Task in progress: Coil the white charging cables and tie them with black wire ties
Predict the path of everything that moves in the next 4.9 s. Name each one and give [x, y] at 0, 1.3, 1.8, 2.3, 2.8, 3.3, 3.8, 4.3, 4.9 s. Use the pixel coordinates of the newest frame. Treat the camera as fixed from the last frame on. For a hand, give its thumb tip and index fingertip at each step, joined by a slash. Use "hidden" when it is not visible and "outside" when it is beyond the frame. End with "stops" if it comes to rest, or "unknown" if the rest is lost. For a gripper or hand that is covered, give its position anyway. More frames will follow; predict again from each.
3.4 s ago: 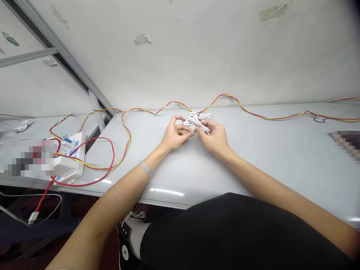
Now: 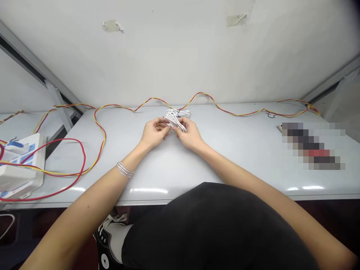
white charging cable: [175, 122] [175, 121] [177, 118] [174, 122] [172, 123] [171, 123] [171, 123] [171, 126] [170, 128]
left hand: [172, 128]/[169, 124] [172, 129]/[172, 129] [170, 121]/[169, 125] [171, 128]/[172, 130] [172, 126]/[171, 128] [175, 123]/[170, 127] [175, 123]/[161, 122] [176, 125]/[172, 121] [175, 122]/[171, 125]
right hand: [173, 127]/[174, 125] [172, 127]/[174, 122] [175, 125]/[175, 110] unknown

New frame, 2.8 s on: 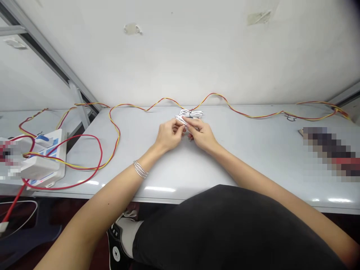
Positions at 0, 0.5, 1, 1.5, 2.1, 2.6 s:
left hand: [186, 126]/[184, 128] [188, 124]/[182, 127] [189, 123]/[174, 122] [190, 125]/[185, 121] [189, 122]/[184, 125] [187, 124]/[183, 126]
right hand: [185, 125]/[181, 118] [187, 124]/[181, 117] [185, 123]/[184, 116] [184, 125]/[183, 121] [184, 128]/[183, 121] [186, 128]/[182, 126]

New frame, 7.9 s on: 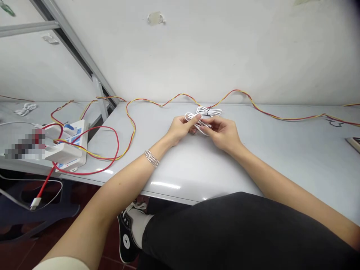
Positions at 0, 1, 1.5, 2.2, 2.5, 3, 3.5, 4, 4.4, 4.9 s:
left hand: [202, 114]/[199, 123] [201, 119]/[199, 125] [200, 120]/[199, 123] [203, 123]/[201, 124] [201, 128]/[201, 125] [202, 130]/[200, 125] [203, 127]/[199, 126] stops

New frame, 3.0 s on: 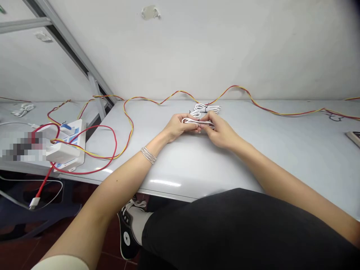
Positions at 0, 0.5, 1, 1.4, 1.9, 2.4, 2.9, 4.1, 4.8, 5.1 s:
left hand: [200, 127]/[198, 122] [201, 124]/[197, 123] [199, 123]/[198, 123] [199, 125]/[197, 123] [199, 123]/[197, 123] [201, 124]/[197, 123] [203, 127]/[201, 123] [204, 120]/[201, 124] stops

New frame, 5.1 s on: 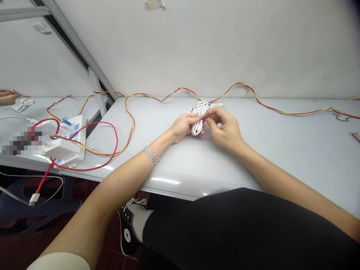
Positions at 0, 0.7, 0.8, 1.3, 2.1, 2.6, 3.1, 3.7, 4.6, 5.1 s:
white charging cable: [200, 119] [200, 119] [200, 118] [200, 117] [203, 120] [203, 111] [201, 115] [210, 111] [211, 114] [213, 115]
black wire tie: [202, 118] [204, 117] [205, 117] [202, 117] [204, 115] [203, 115] [202, 116] [210, 113] [209, 115] [213, 115]
left hand: [206, 116]/[204, 121] [208, 116]/[205, 121] [208, 116]/[204, 118] [207, 117]/[203, 116] [204, 122]/[208, 109] [210, 118]/[208, 119] [203, 110]/[202, 121] [192, 111]/[194, 107] [201, 125]/[207, 119] [190, 120]/[191, 116]
right hand: [208, 120]/[204, 117] [209, 118]/[206, 117] [209, 113]/[208, 113] [204, 118]/[206, 118] [209, 119]/[209, 117] [207, 116]/[209, 116] [206, 117]/[208, 115] [208, 118]/[209, 116] [209, 113]/[210, 113] [222, 112]/[219, 113]

